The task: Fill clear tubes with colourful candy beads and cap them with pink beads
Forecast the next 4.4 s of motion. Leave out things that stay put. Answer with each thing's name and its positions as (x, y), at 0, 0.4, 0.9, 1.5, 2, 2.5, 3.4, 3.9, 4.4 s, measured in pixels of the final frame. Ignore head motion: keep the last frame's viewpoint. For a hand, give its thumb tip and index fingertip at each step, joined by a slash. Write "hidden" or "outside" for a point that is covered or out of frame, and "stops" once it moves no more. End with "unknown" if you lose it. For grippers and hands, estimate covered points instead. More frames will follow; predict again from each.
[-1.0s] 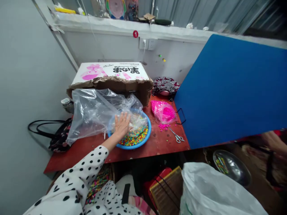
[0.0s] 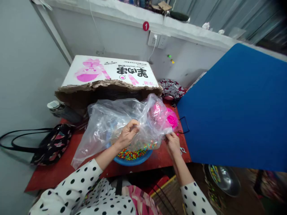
large clear plastic bag: (123, 127) (121, 126) (113, 127) (112, 126) (120, 121) (120, 119) (120, 120) (130, 102) (136, 114)
left hand: (138, 127)/(139, 129) (123, 129)/(124, 128) (126, 142)/(118, 125) (113, 130)/(103, 119) (103, 126)/(104, 124) (112, 127)/(112, 124) (108, 138)/(107, 136) (109, 135)/(95, 128) (135, 117)/(93, 74)
right hand: (165, 133)/(164, 132) (152, 132)/(150, 136) (140, 132)/(141, 137) (143, 134)/(147, 124) (149, 118)/(149, 117) (150, 106)/(150, 103) (137, 84)/(137, 81) (146, 41)/(147, 47) (137, 66)/(133, 64)

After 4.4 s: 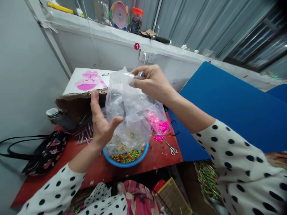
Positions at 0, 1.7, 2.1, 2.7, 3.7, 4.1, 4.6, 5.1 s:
large clear plastic bag: (130, 110) (118, 118) (128, 110) (138, 111) (154, 98) (144, 111) (123, 117) (134, 120)
left hand: (129, 114)/(100, 86) (113, 101)/(115, 91) (103, 145)/(102, 136) (113, 153)/(115, 148) (99, 135)/(99, 134) (103, 117)/(102, 113) (133, 79)/(128, 75) (159, 91)/(154, 87)
right hand: (130, 81)/(127, 80) (118, 108)/(121, 105) (139, 93)/(143, 95) (154, 90)/(156, 89) (184, 78)/(184, 83) (172, 96)/(171, 98) (151, 122)/(148, 122) (134, 134)/(132, 135)

